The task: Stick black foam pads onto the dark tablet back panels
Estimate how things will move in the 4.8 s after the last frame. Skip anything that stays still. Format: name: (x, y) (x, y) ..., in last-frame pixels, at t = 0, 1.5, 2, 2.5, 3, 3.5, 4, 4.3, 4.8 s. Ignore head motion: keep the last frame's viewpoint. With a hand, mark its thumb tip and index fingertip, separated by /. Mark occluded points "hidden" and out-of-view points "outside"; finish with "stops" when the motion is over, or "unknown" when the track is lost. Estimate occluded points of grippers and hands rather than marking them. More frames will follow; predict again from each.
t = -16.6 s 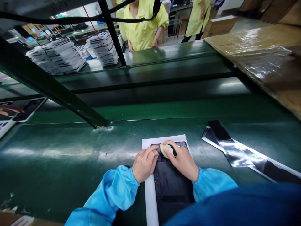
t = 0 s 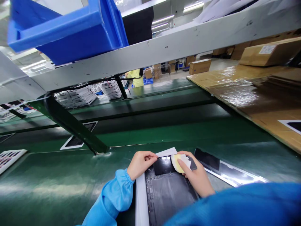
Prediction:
right hand: (178, 159)/(177, 155) (178, 158)/(178, 156) (177, 160)/(176, 157) (176, 161)/(175, 158) (175, 161)/(174, 158) stops

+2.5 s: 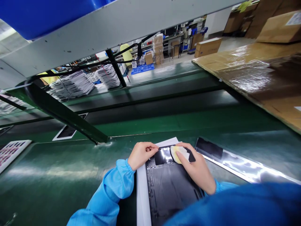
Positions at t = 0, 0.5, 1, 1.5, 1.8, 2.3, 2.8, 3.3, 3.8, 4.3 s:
yellow and white cloth-wrapped pressing tool: (181, 154) (180, 155) (179, 155) (180, 156) (180, 156) (179, 156) (177, 155) (180, 150) (198, 151) (198, 162)
left hand: (157, 149)/(158, 150) (156, 149)/(158, 150) (157, 150)/(158, 149) (156, 151)/(159, 150) (156, 152)/(159, 150) (158, 153)/(158, 144) (157, 177)/(162, 163) (157, 175)/(162, 161) (174, 171)/(173, 156) (171, 148)/(170, 146)
right hand: (177, 151)/(176, 148) (176, 152)/(175, 148) (176, 153)/(174, 149) (176, 153)/(174, 149) (175, 154)/(174, 149) (175, 153)/(174, 148) (173, 152)/(173, 146) (174, 147)/(172, 144) (193, 148)/(193, 143) (197, 155)/(191, 153)

